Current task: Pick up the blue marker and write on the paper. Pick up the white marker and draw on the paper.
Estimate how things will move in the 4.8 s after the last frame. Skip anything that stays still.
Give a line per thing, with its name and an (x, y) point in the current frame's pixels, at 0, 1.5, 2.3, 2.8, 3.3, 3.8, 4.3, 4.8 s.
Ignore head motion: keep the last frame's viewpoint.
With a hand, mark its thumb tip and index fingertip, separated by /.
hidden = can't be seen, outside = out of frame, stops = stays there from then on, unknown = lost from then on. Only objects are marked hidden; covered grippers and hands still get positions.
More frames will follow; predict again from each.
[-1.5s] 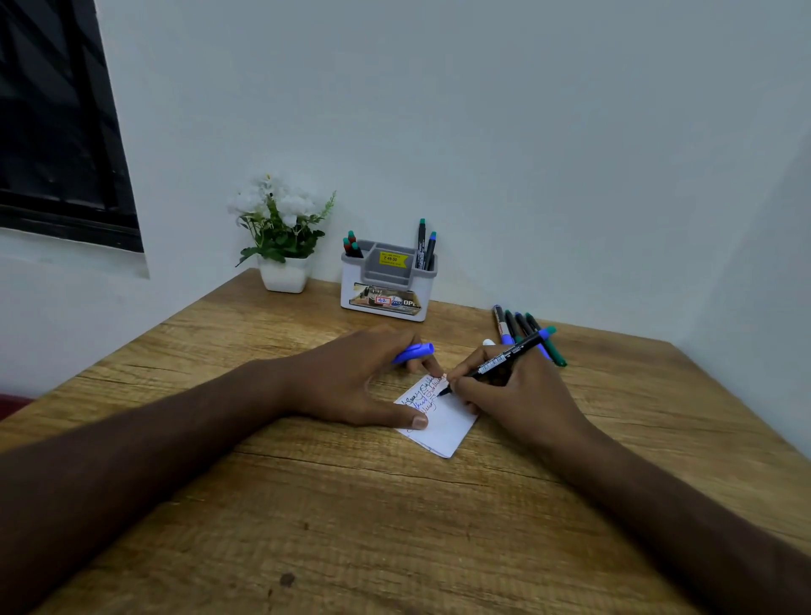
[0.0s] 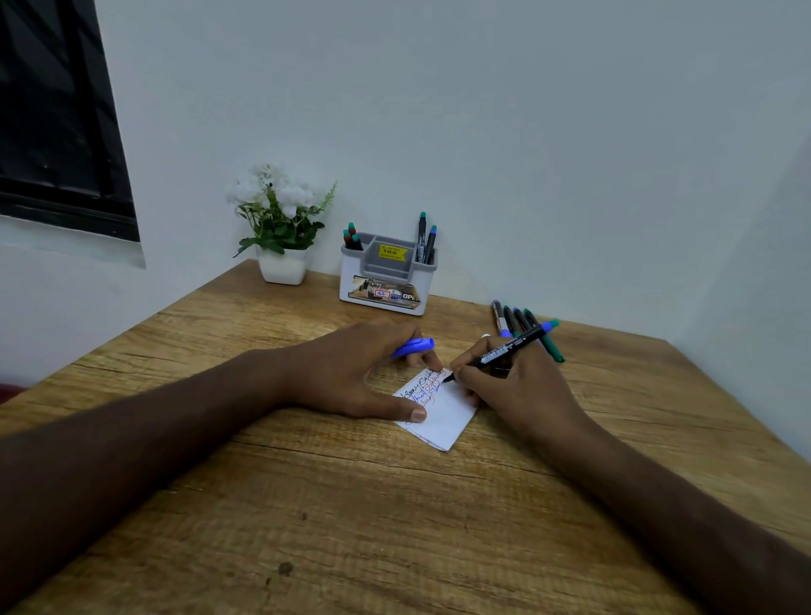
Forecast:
thin black marker with blue band: (504, 350) (518, 351) (488, 356) (453, 330) (423, 176) hidden hidden hidden
slim blue marker cap: (414, 346) (417, 351) (432, 354) (414, 342) (422, 224) hidden hidden hidden
small white paper: (437, 412) (437, 412) (437, 412) (450, 404) (438, 387) stops
white whiteboard marker: (487, 336) (487, 336) (487, 336) (487, 336) (487, 336) (487, 336) (514, 362) (429, 289)
black marker cap: hidden hidden hidden hidden (555, 389) (555, 389) (554, 390) (469, 325)
left hand: (428, 413)/(426, 373) (427, 406)/(431, 370) (435, 359)/(420, 370) (418, 344)/(420, 364) (428, 217)/(419, 226) (424, 231)/(411, 246) (487, 349)/(525, 345) (440, 305)/(431, 284)
right hand: (461, 366)/(455, 369) (484, 353)/(467, 351) (446, 362)/(449, 349) (467, 416)/(455, 404) (432, 418)/(418, 381) (430, 416)/(416, 376) (436, 415)/(422, 379) (435, 399)/(428, 369)

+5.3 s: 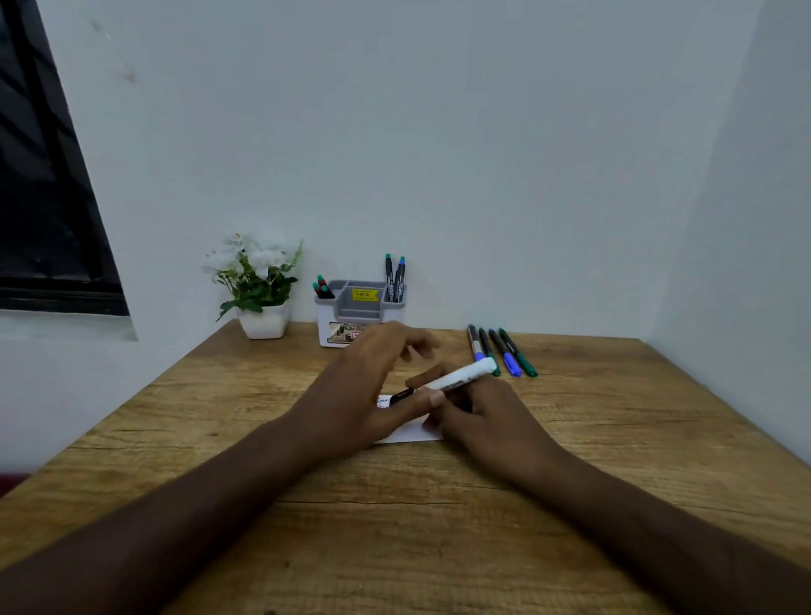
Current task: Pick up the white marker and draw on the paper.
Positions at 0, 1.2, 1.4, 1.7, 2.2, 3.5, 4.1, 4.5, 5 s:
small white paper: (408, 429) (408, 429) (408, 429) (391, 418) (412, 425) (410, 434) stops
white whiteboard marker: (452, 378) (454, 362) (468, 350) (495, 343) (467, 367) (430, 398) (434, 399) (436, 398) (440, 394)
black marker cap: (402, 397) (394, 393) (392, 392) (352, 394) (374, 399) (351, 408) stops
left hand: (440, 389)/(437, 346) (424, 378)/(444, 361) (426, 385)/(443, 374) (379, 405)/(400, 400) (399, 403)/(414, 393) (393, 415)/(408, 394) stops
right hand: (429, 394)/(411, 396) (455, 347)/(429, 365) (472, 330)/(449, 354) (503, 320)/(477, 343) (451, 373)/(441, 378) (409, 415)/(410, 407) (413, 417)/(412, 409) (416, 412)/(419, 405) (419, 410)/(421, 404)

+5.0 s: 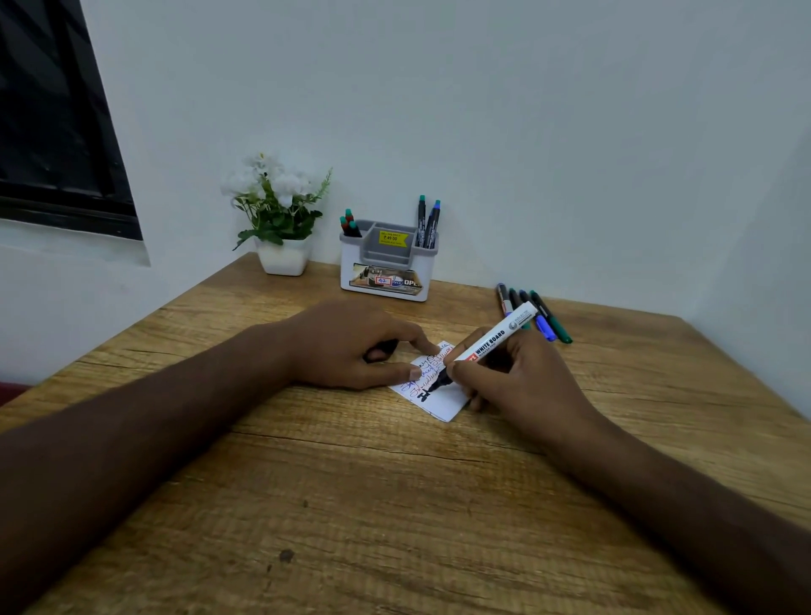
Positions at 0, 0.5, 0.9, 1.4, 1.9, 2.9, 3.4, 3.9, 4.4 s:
white whiteboard marker: (487, 345) (489, 342) (494, 339) (497, 335) (501, 333) (489, 335) (470, 340) (457, 347) (431, 333)
black marker cap: (381, 350) (382, 350) (382, 350) (381, 351) (381, 351) (396, 333) (407, 339) (404, 346) (397, 301)
left hand: (420, 366)/(438, 346) (419, 367)/(438, 347) (420, 366)/(438, 348) (420, 367)/(438, 349) (419, 367)/(437, 348) (420, 372)/(447, 317) (424, 369)/(456, 323) (419, 356)/(444, 326) (432, 340)/(438, 316)
right hand: (450, 363)/(451, 356) (452, 358)/(453, 356) (456, 356)/(461, 356) (458, 352)/(463, 352) (462, 349)/(468, 350) (478, 335)/(458, 332) (457, 344)/(450, 337) (441, 339)/(434, 345) (428, 360)/(451, 330)

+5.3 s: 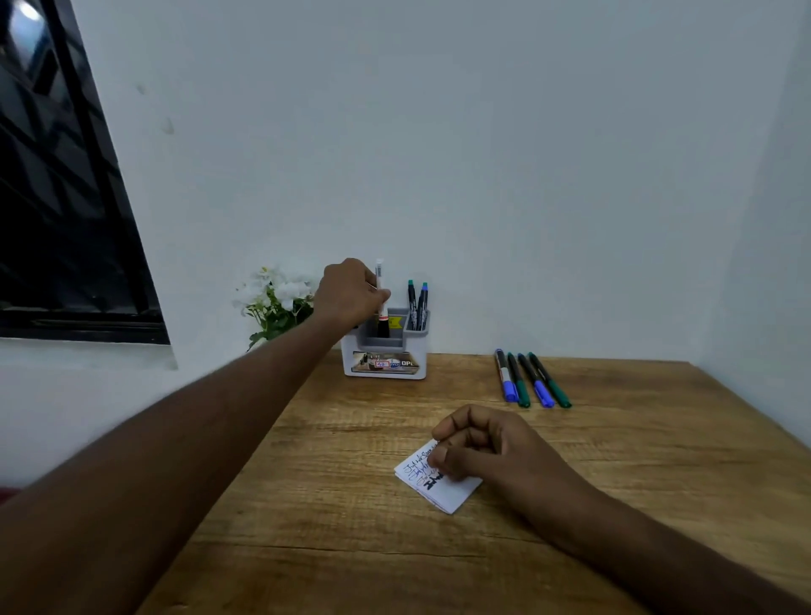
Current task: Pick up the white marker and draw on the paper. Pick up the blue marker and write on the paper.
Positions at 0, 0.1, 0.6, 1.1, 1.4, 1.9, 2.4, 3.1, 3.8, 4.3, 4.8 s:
white whiteboard marker: (380, 294) (382, 299) (401, 317) stops
thick blue permanent marker: (504, 375) (504, 375) (504, 375) (500, 372) (506, 403) (505, 370) (494, 414) (511, 379) (513, 414) (506, 412) (506, 415)
wide blue marker cap: (509, 392) (509, 392) (509, 392) (506, 397) (532, 424) (537, 411) (435, 437) (424, 422) stops
left hand: (385, 290)/(373, 293) (387, 298)/(375, 300) (422, 393)/(428, 385) (432, 461)/(451, 446) (434, 461)/(453, 445) (431, 465)/(453, 422) (448, 451)/(449, 428) (429, 426)/(422, 439) (445, 477)/(431, 440) (444, 477)/(438, 435) (444, 477)/(439, 430)
right hand: (438, 454)/(437, 442) (437, 453)/(435, 441) (439, 454)/(436, 443) (489, 413)/(491, 385) (506, 418)/(499, 392) (521, 396)/(507, 380) (450, 435)/(446, 422) (496, 373)/(477, 388) (478, 435)/(475, 436) (474, 428)/(473, 436) (477, 431)/(478, 440)

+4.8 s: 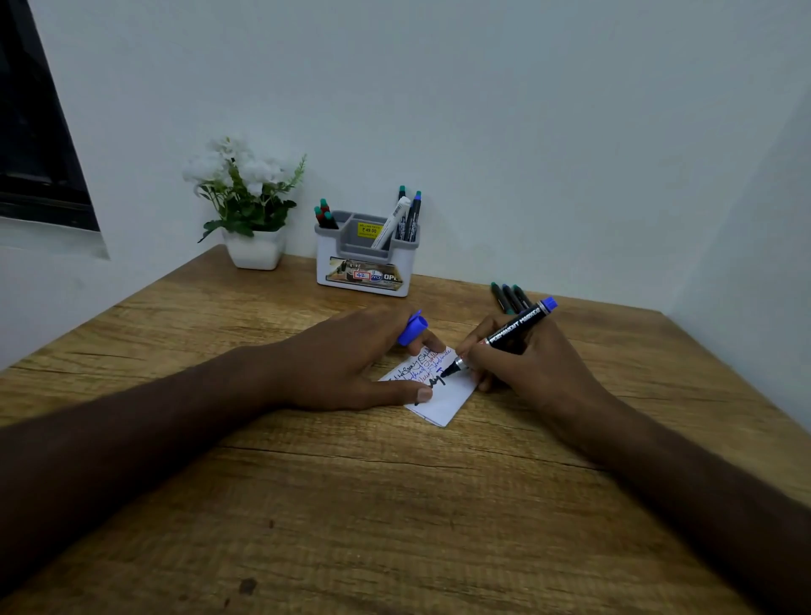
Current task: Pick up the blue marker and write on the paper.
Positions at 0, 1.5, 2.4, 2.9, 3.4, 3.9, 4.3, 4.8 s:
thick blue permanent marker: (499, 336) (508, 327) (514, 323) (543, 306) (498, 315) (480, 326) (487, 323) (439, 253)
wide blue marker cap: (413, 330) (413, 330) (412, 331) (414, 334) (414, 344) (418, 341) (421, 342) (391, 295)
left hand: (432, 390)/(426, 345) (431, 390)/(428, 356) (432, 391)/(434, 342) (431, 390)/(429, 349) (432, 391)/(413, 369) (423, 353)/(409, 356) (429, 354)/(410, 354) (401, 298)/(420, 323)
right hand: (470, 348)/(468, 358) (477, 342)/(474, 349) (483, 339)/(479, 344) (505, 319)/(504, 310) (483, 325)/(473, 317) (453, 334)/(452, 334) (440, 330)/(441, 338) (465, 398)/(456, 376)

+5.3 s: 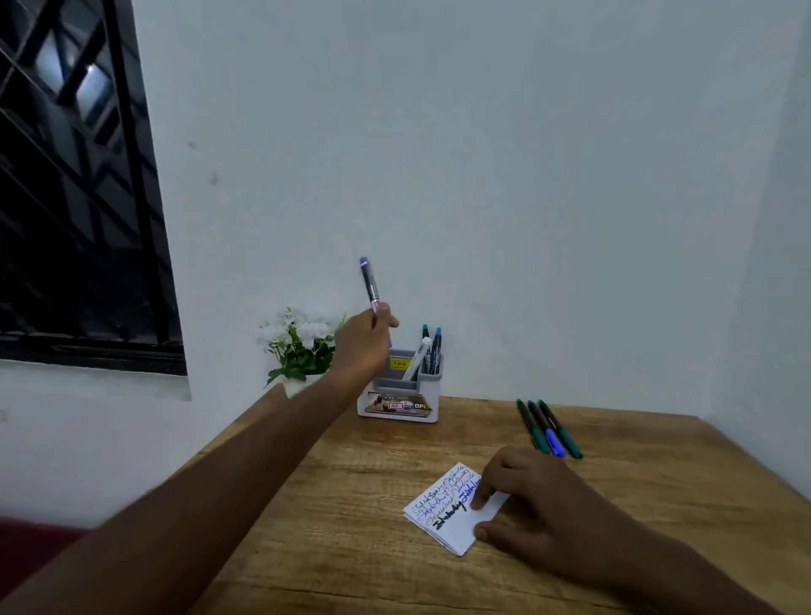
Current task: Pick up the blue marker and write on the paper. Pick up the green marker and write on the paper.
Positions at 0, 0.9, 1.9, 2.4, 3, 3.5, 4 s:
thick blue permanent marker: (374, 297) (405, 366) stops
thin black and green marker: (560, 429) (560, 429) (503, 416) (546, 445) (496, 452) (497, 452) (513, 435)
green marker cap: (573, 446) (573, 446) hidden hidden (463, 483) (455, 469) (444, 463)
left hand: (381, 301)/(399, 327) (418, 336)/(388, 331) (446, 506)/(462, 490) (447, 505)/(464, 472) (461, 506)/(471, 464) (456, 482)/(447, 488) (445, 467)/(441, 484)
right hand: (474, 530)/(469, 508) (476, 528)/(471, 500) (518, 458)/(501, 432) (555, 461)/(546, 443) (488, 448)/(483, 441) (479, 460)/(464, 452) (513, 419)/(487, 435)

